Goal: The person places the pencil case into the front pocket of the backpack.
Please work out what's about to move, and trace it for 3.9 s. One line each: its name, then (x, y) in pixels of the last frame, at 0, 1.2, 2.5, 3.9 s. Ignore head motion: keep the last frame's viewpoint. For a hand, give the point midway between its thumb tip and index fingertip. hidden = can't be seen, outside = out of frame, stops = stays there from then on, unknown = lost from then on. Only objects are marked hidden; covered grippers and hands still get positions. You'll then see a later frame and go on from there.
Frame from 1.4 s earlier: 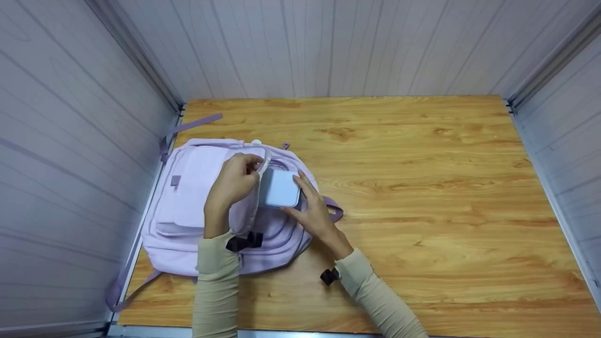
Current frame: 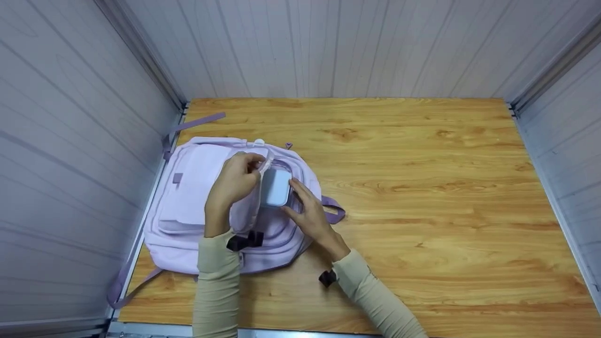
left hand: (258, 164) (260, 165) (262, 165) (279, 179)
right hand: (283, 192) (270, 188) (265, 185) (316, 178)

